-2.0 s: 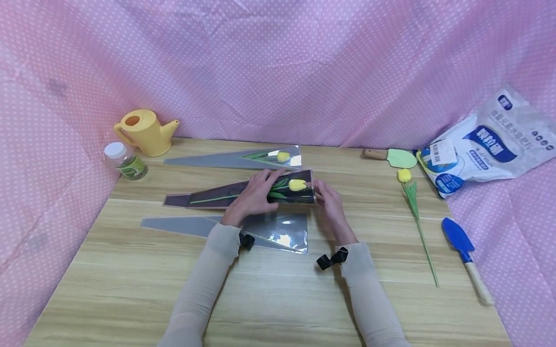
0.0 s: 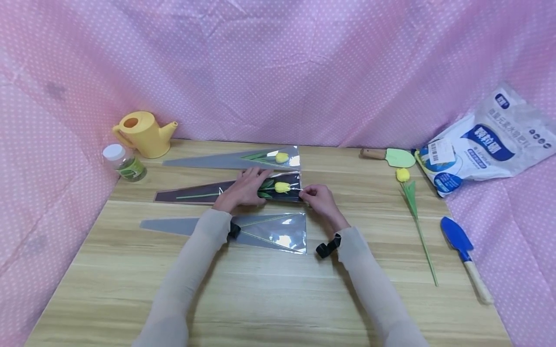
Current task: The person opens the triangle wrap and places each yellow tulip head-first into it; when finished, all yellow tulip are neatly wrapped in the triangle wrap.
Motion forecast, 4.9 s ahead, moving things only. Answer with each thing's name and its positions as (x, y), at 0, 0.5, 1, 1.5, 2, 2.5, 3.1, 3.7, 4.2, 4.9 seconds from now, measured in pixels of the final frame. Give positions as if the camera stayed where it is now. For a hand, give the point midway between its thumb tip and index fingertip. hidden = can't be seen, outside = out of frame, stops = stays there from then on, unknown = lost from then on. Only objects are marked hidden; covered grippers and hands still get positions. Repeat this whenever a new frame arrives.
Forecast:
grey translucent triangle wrap: (241, 229) (241, 229) (241, 229) (241, 229) (241, 229) (241, 229) (241, 229) (229, 232) stops
left hand: (268, 186) (267, 187) (264, 187) (262, 188) (258, 187) (261, 202) (279, 229) (283, 240) stops
right hand: (299, 195) (299, 195) (297, 193) (297, 192) (308, 192) (314, 211) (309, 230) (304, 236) (302, 234) (295, 222)

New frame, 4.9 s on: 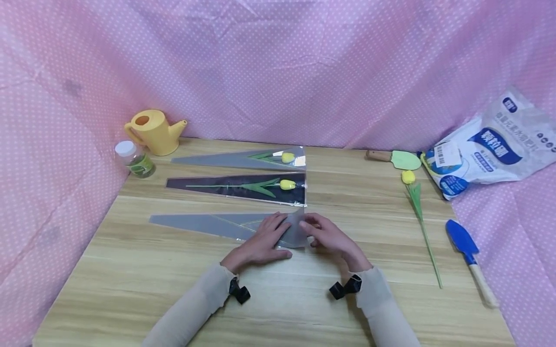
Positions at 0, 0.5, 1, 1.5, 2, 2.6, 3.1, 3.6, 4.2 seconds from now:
left hand: (290, 239) (295, 226) (295, 230) (290, 234) (284, 234) (285, 235) (286, 232) (283, 226) (284, 223)
right hand: (300, 220) (302, 211) (302, 208) (300, 209) (299, 211) (294, 213) (297, 215) (301, 218) (301, 221)

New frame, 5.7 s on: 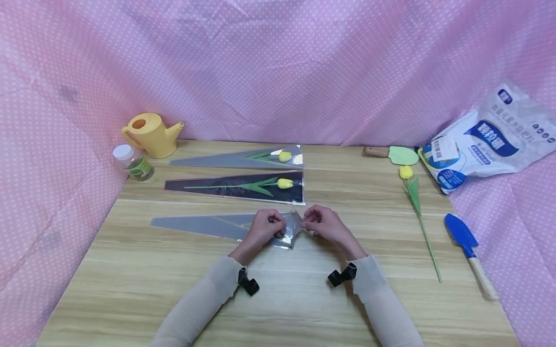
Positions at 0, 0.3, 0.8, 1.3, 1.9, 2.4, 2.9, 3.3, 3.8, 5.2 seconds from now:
yellow tulip with green stem: (418, 210) (418, 210) (418, 210) (418, 210) (418, 210) (417, 210) (417, 211) (417, 210) (410, 200) (380, 189)
right hand: (302, 223) (302, 223) (302, 217) (359, 195) (416, 203) (429, 221) (422, 225) (421, 225) (406, 213) (369, 199)

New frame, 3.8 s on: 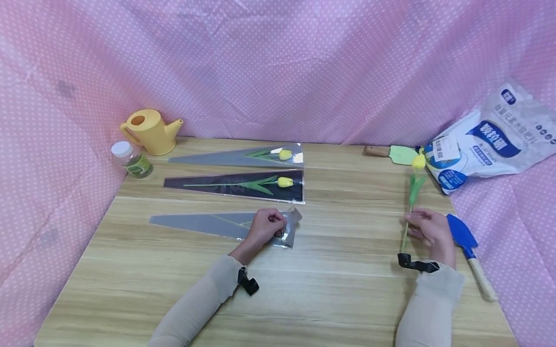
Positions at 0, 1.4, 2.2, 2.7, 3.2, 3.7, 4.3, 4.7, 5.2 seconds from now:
yellow tulip with green stem: (412, 200) (382, 190) (381, 191) (364, 191) (365, 196) (361, 200) (347, 203) (336, 204) (332, 203)
left hand: (284, 224) (284, 225) (283, 225) (283, 224) (282, 221) (283, 216) (292, 211) stops
right hand: (406, 213) (370, 199) (363, 195) (341, 198) (340, 202) (335, 203) (322, 206) (321, 202) (332, 199)

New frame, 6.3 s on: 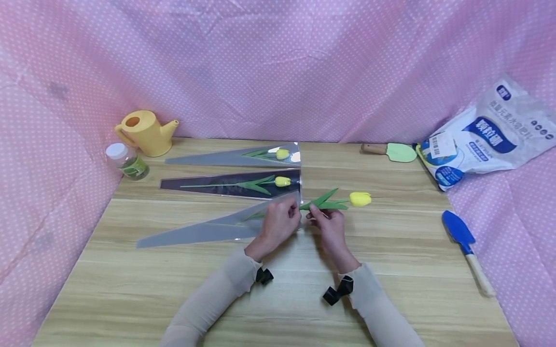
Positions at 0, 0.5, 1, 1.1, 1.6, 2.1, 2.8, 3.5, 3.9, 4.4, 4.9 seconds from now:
yellow tulip with green stem: (313, 205) (311, 205) (313, 205) (311, 206) (305, 210) (302, 211) (301, 206) (296, 209) (292, 211) stops
right hand: (311, 206) (312, 205) (324, 200) (322, 200) (314, 205) (310, 206) (321, 202) (314, 205) (309, 208) (313, 203) (315, 203)

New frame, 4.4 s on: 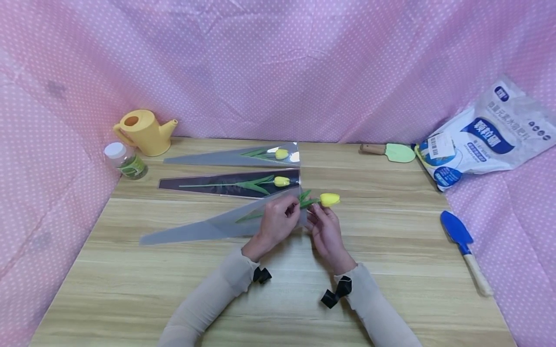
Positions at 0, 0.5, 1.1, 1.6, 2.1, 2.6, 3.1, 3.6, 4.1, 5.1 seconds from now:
grey translucent triangle wrap: (232, 225) (233, 225) (234, 224) (236, 221) (241, 218) (241, 217) stops
yellow tulip with green stem: (288, 208) (289, 208) (286, 211) (289, 208) (293, 206) (293, 205) (288, 205) (284, 207) (280, 207) (271, 210)
left hand: (297, 208) (297, 209) (301, 210) (285, 198) (278, 212) (277, 210) (274, 206) stops
right hand: (312, 203) (314, 203) (311, 207) (316, 203) (322, 200) (323, 199) (335, 190) (333, 194) stops

